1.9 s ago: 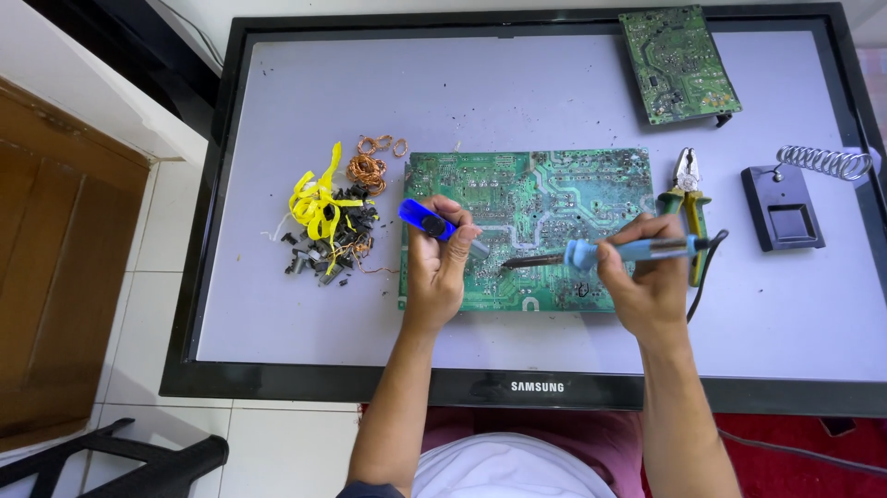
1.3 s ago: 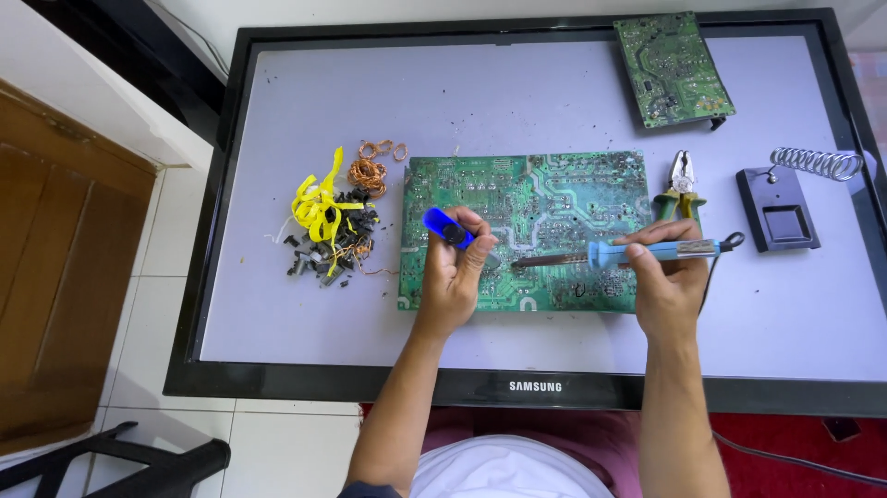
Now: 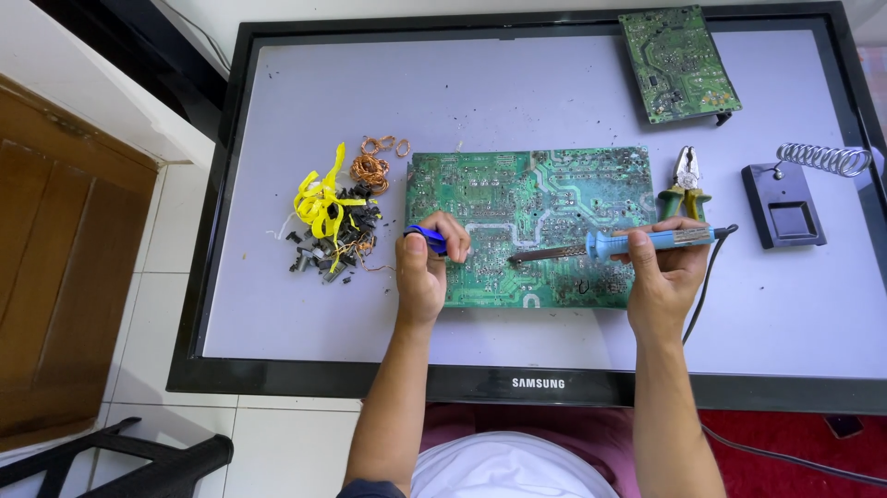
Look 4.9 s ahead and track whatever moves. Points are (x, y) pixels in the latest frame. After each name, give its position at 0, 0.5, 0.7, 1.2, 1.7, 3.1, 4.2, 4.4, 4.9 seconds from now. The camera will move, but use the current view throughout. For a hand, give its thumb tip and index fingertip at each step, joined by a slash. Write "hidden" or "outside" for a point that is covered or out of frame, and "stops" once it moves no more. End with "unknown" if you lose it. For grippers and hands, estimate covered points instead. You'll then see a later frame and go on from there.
blue and silver desoldering pump: (437, 243) (440, 246) (431, 239) (428, 235) (458, 235) (441, 238) (456, 228) (459, 230) (445, 221)
left hand: (412, 233)/(458, 260) (447, 244)/(473, 252) (445, 237)/(463, 234) (428, 230)/(448, 221) (460, 231)/(479, 225) (407, 243)/(465, 246) (469, 226)/(494, 207) (471, 231)/(496, 205) (455, 218)/(471, 195)
right hand: (641, 231)/(660, 230) (636, 233)/(664, 233) (634, 236)/(667, 234) (633, 239)/(666, 235) (647, 239)/(676, 238) stops

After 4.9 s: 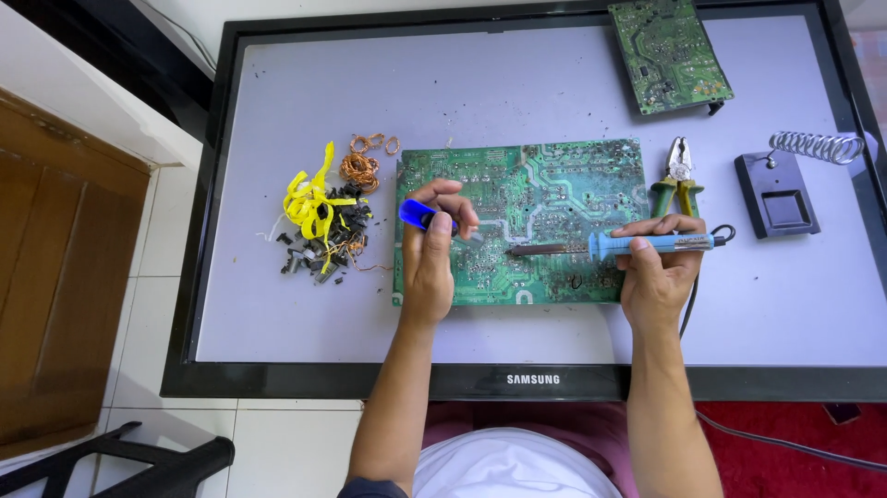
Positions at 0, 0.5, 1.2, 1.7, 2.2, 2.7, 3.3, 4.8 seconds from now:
blue and silver desoldering pump: (432, 220) (466, 228) (486, 228) (431, 225) (440, 225) (434, 216) (439, 228) (428, 226)
light blue soldering iron: (611, 245) (616, 250) (616, 249) (612, 249) (612, 249) (610, 249) (605, 241) (631, 233)
left hand: (442, 216)/(458, 193) (496, 225)/(487, 194) (512, 226)/(509, 206) (396, 222)/(447, 210) (429, 213)/(475, 231) (440, 211)/(461, 193) (464, 219)/(437, 183) (433, 222)/(442, 198)
right hand: (639, 234)/(665, 232) (646, 239)/(672, 231) (647, 236)/(673, 230) (643, 236)/(667, 230) (638, 229)/(663, 230) (632, 224)/(664, 228) (623, 214)/(655, 219) (670, 213)/(693, 220)

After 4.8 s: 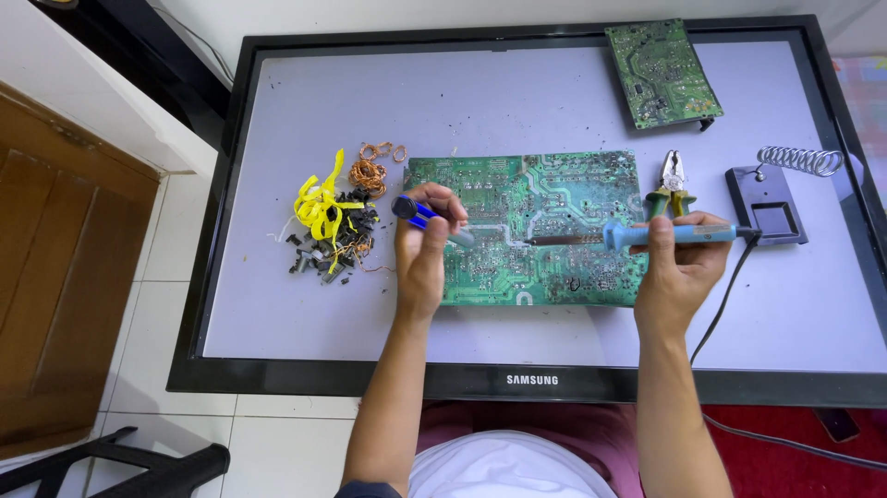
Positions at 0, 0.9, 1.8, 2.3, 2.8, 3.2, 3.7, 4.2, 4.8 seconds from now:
blue and silver desoldering pump: (435, 224) (447, 209) (450, 218) (430, 208) (462, 180) (475, 175) (491, 176) (428, 186) (398, 215)
light blue soldering iron: (626, 237) (602, 206) (600, 215) (599, 216) (606, 212) (608, 213) (619, 213) stops
left hand: (440, 219)/(449, 198) (459, 208)/(483, 210) (461, 221)/(486, 202) (439, 202)/(456, 189) (464, 163)/(481, 156) (482, 163)/(496, 155) (516, 170)/(509, 153) (426, 159)/(415, 150) (379, 191)/(377, 193)
right hand: (662, 218)/(684, 225) (631, 187)/(648, 193) (618, 202)/(645, 205) (625, 201)/(642, 206) (638, 201)/(648, 206) (642, 201)/(651, 207) (656, 200)/(665, 205) stops

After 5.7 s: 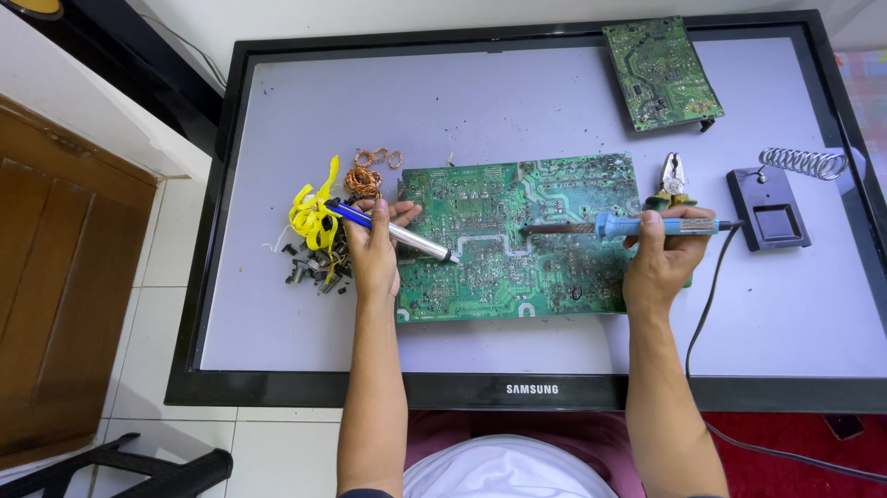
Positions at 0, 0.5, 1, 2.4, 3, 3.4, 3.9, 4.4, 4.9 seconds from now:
blue and silver desoldering pump: (392, 231) (391, 229) (393, 229) (395, 229) (395, 230) (394, 230) (395, 230) (385, 215) (420, 212)
left hand: (375, 205)/(371, 203) (376, 204)/(370, 202) (377, 203)/(371, 202) (378, 203)/(373, 202) (378, 203)/(373, 202) (378, 203)/(373, 202) (378, 203)/(373, 202) (379, 193)/(371, 188) (378, 199)/(444, 211)
right hand: (657, 208)/(666, 216) (656, 209)/(665, 217) (653, 209)/(664, 217) (647, 206)/(656, 213) (644, 206)/(655, 213) (649, 205)/(658, 213) (644, 204)/(653, 210) (644, 203)/(653, 210) (637, 208)/(653, 212)

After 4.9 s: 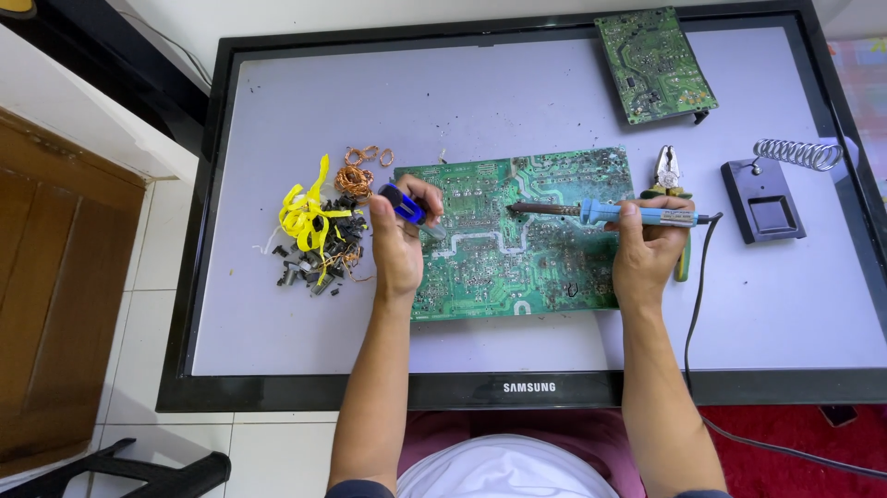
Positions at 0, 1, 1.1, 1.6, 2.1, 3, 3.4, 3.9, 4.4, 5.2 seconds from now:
blue and silver desoldering pump: (412, 212) (409, 210) (410, 211) (399, 208) (473, 169) (483, 168) (495, 168) (430, 195) (434, 200) (399, 217)
left hand: (367, 200)/(436, 210) (423, 204)/(443, 187) (423, 205)/(442, 186) (398, 194)/(417, 183) (479, 156)/(498, 146) (494, 159)/(508, 148) (516, 164)/(511, 142) (422, 175)/(451, 163) (429, 185)/(471, 195) (392, 202)/(416, 192)
right hand: (632, 202)/(648, 206) (623, 209)/(649, 215) (621, 210)/(647, 215) (612, 220)/(644, 220) (612, 231)/(648, 226) (624, 225)/(657, 224) (629, 222)/(659, 221) (643, 204)/(664, 211) (653, 196)/(669, 200) (637, 197)/(663, 204)

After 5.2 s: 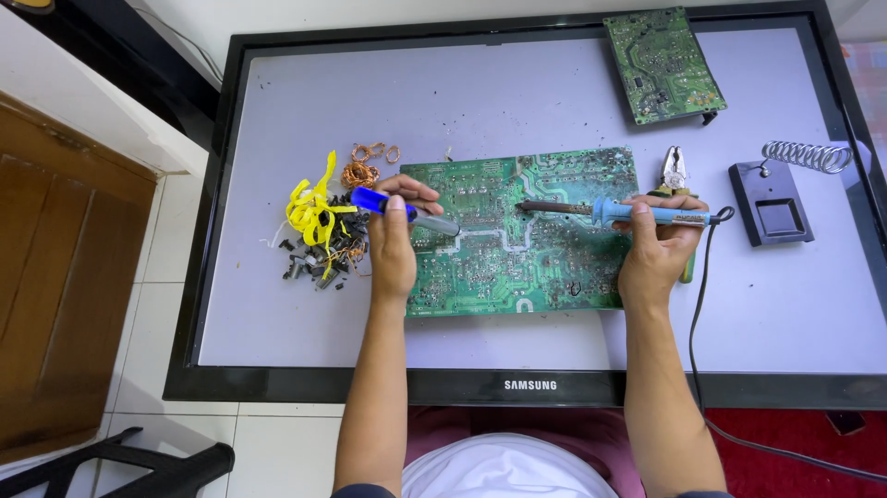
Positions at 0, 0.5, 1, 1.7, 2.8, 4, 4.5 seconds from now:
blue and silver desoldering pump: (405, 213) (408, 213) (489, 163) (505, 158) (460, 179) (453, 177) (481, 159)
left hand: (397, 198)/(421, 189) (398, 197)/(416, 188) (495, 148)/(513, 141) (516, 151)/(531, 144) (448, 151)/(489, 177) (459, 165)/(482, 160) (486, 145)/(507, 140)

